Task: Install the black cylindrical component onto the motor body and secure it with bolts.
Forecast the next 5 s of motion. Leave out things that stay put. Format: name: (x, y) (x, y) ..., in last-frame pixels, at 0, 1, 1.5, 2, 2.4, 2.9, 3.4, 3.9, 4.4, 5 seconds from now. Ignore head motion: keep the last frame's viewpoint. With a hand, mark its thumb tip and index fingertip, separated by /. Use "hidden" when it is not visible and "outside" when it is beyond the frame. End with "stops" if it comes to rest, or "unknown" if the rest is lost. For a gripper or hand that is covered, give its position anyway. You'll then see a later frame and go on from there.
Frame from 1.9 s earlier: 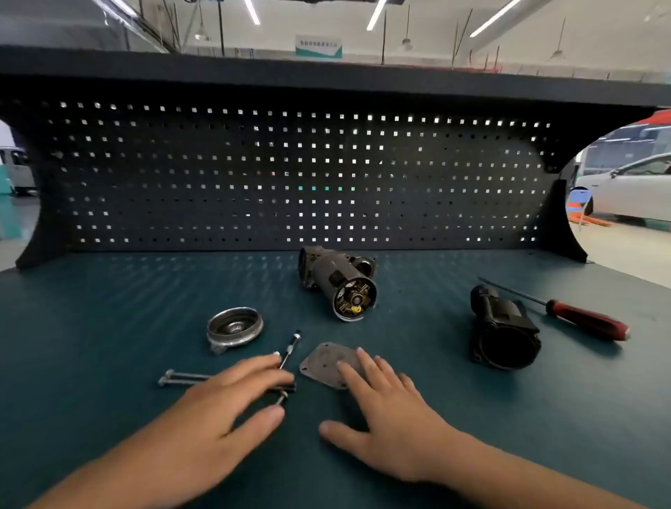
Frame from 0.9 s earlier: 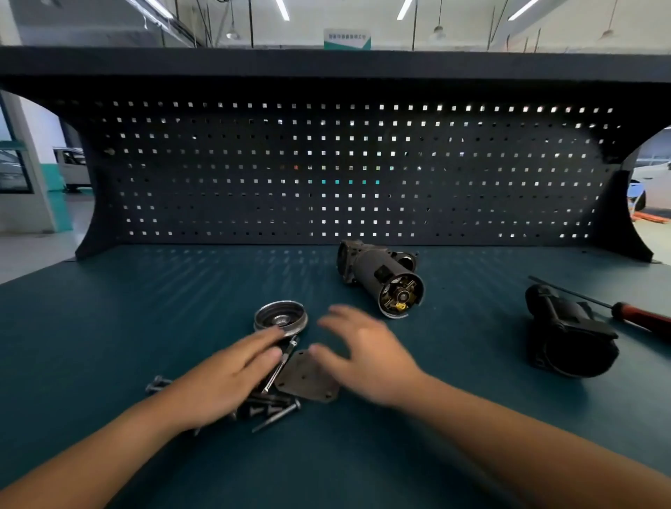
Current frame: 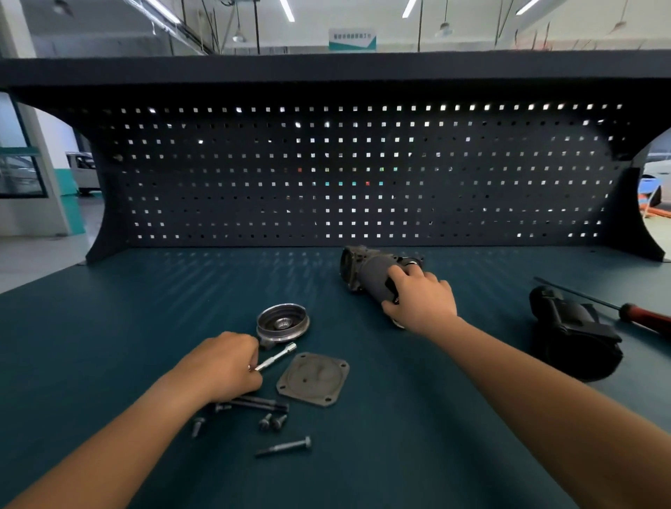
grey metal motor body: (377, 276) (447, 317) (514, 356) stops
black cylindrical component: (575, 335) (575, 335) (575, 335) (575, 335) (575, 335) (575, 335) (575, 335) (590, 329) (647, 299) (518, 405)
chrome extension bar: (273, 360) hidden hidden hidden (646, 374) outside outside stops

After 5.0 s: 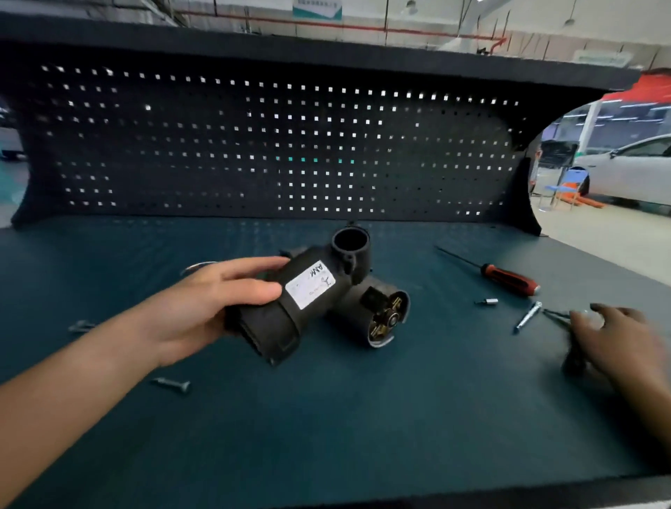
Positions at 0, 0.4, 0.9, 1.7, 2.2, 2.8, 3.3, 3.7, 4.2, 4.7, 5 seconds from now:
grey metal motor body: (360, 302) (341, 283) (339, 265) (323, 256) (333, 255) (321, 267) (297, 266) (295, 265) (289, 274) stops
black cylindrical component: (302, 294) (253, 316) (280, 352) (286, 330) (304, 334) (287, 334) (278, 336) (271, 337) (262, 339) (309, 343) (325, 303)
left hand: (278, 309)/(300, 264) (222, 339)/(250, 275) (256, 349)/(282, 319) (253, 329)/(259, 292) (301, 318)/(307, 274) (310, 371)/(296, 310) unknown
right hand: (570, 311)/(581, 314) (341, 320)/(355, 274) (369, 278)/(377, 242) (310, 346)/(311, 294) (363, 279)/(377, 250) (327, 288)/(356, 269) (316, 294)/(302, 301) (362, 268)/(367, 247) (365, 290)/(368, 275) (344, 343)/(346, 322) (349, 306)/(362, 277)

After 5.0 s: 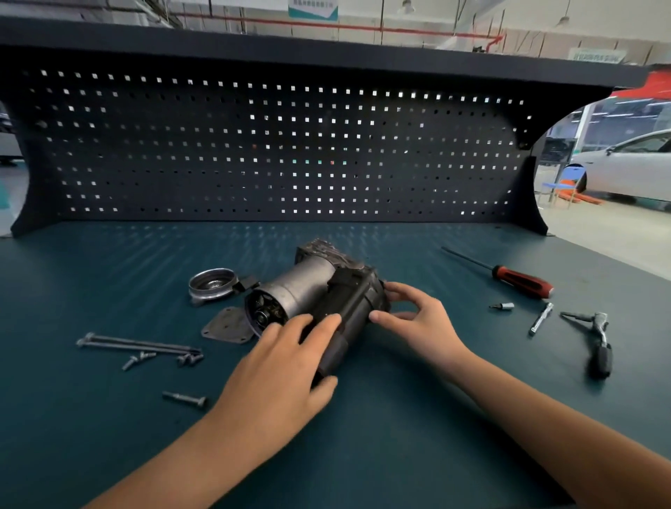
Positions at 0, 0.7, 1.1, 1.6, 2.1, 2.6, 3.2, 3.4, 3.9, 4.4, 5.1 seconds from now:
black cylindrical component: (346, 313) (353, 314) (352, 310) (350, 321) (365, 316) (371, 328) (357, 309) (361, 309) (357, 321) (343, 316) (336, 314)
left hand: (351, 360)/(351, 288) (357, 351)/(360, 295) (338, 391)/(359, 342) (345, 390)/(349, 388) (369, 431)/(390, 332) (383, 398)/(358, 296) (356, 353)/(364, 308) (364, 352)/(374, 307) (378, 351)/(365, 304) (345, 336)/(344, 277) (328, 335)/(328, 281)
right hand: (367, 313)/(379, 283) (378, 309)/(380, 300) (374, 294)/(366, 311) (376, 282)/(377, 301) (379, 290)/(364, 302) (396, 285)/(357, 301) (371, 308)/(364, 312) (374, 316)/(368, 319) (385, 303)/(382, 292) (373, 302)/(371, 292) (365, 289)/(369, 277)

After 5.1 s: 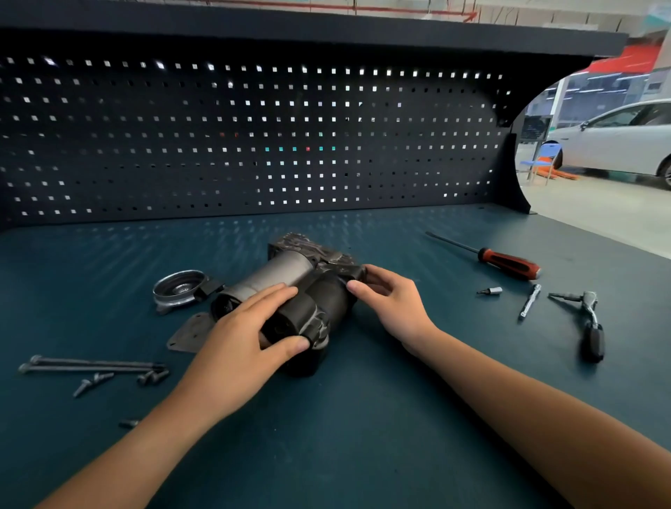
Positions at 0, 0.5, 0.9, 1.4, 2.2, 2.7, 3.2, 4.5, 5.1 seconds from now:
medium steel bolt: (129, 424) (129, 424) (129, 424) (129, 424) (129, 424) (136, 423) (329, 277) (276, 351) (340, 283)
left hand: (306, 340)/(302, 280) (303, 338)/(292, 280) (304, 339)/(291, 280) (298, 341)/(289, 287) (119, 332)/(128, 324) (188, 411)/(184, 402) (318, 287)/(326, 284) (295, 371)/(294, 368) (343, 286)/(343, 289)
right hand: (346, 284)/(349, 272) (341, 275)/(341, 265) (343, 282)/(342, 268) (343, 280)/(348, 256) (347, 284)/(351, 265) (348, 284)/(355, 261) stops

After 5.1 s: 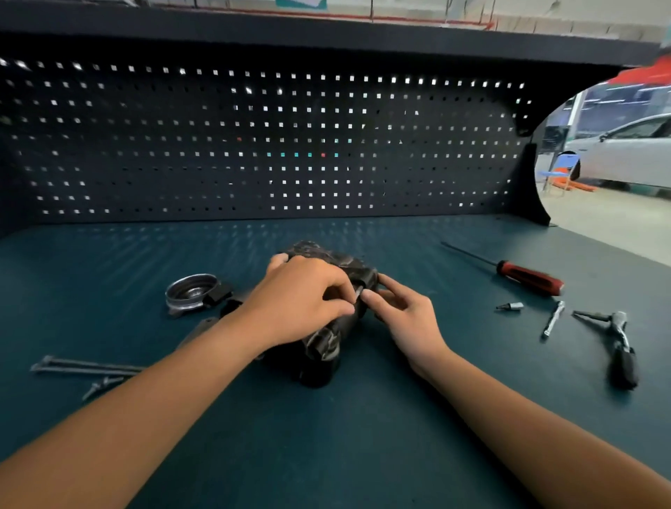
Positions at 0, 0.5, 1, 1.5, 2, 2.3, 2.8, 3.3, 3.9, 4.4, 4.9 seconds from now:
ratchet wrench with black handle: (624, 349) (624, 349) (624, 349) (624, 349) (624, 349) (624, 349) (624, 349) (624, 349) (635, 348) (498, 439) (381, 409)
left hand: (359, 297)/(359, 300) (359, 297)/(358, 299) (354, 300)/(355, 300) (364, 284)/(362, 277) (362, 292)/(367, 265) (365, 297)/(369, 268) (369, 302)/(372, 279) (448, 374)/(441, 351) (437, 471)/(446, 407) (453, 311)/(517, 346) unknown
right hand: (361, 293)/(370, 270) (359, 294)/(369, 274) (358, 295)/(373, 270) (358, 294)/(368, 272) (359, 294)/(363, 277) (362, 300)/(359, 285) (364, 309)/(362, 293) (518, 344)/(513, 338) (624, 346)/(643, 368) (484, 403)/(434, 413) (467, 335)/(466, 279)

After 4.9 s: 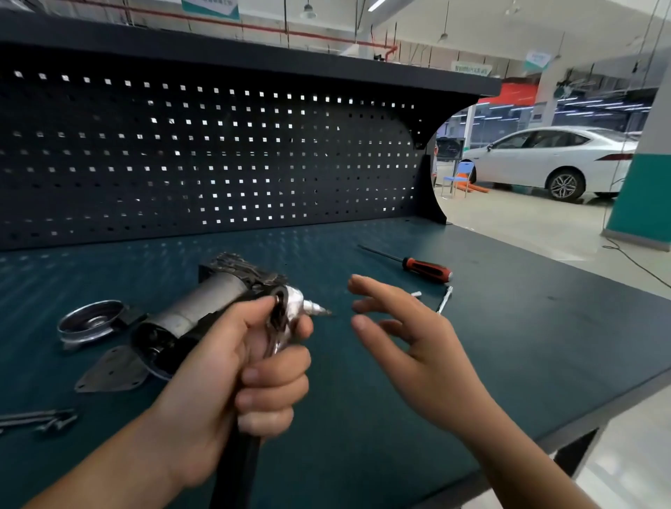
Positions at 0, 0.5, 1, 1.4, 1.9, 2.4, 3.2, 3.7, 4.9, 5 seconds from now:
ratchet wrench with black handle: (278, 398) (182, 394) (171, 412) (115, 429) (128, 439) (169, 436) (102, 411) (102, 412) (112, 419) (110, 420)
chrome extension bar: (445, 300) (444, 294) (443, 288) (296, 340) (274, 328) (265, 335) (207, 297) (207, 302) (226, 307) (225, 308)
chrome socket with long bit: hidden hidden hidden hidden hidden hidden (306, 339) (292, 336) (303, 301) (307, 303)
right hand: (350, 322)/(345, 277) (434, 287)/(428, 298) (439, 281)/(438, 299) (307, 354)/(323, 365) (291, 325)/(310, 334) (286, 330)/(316, 341) (274, 333)/(271, 341) (283, 326)/(279, 340) (292, 317)/(283, 298) (293, 320)/(289, 300)

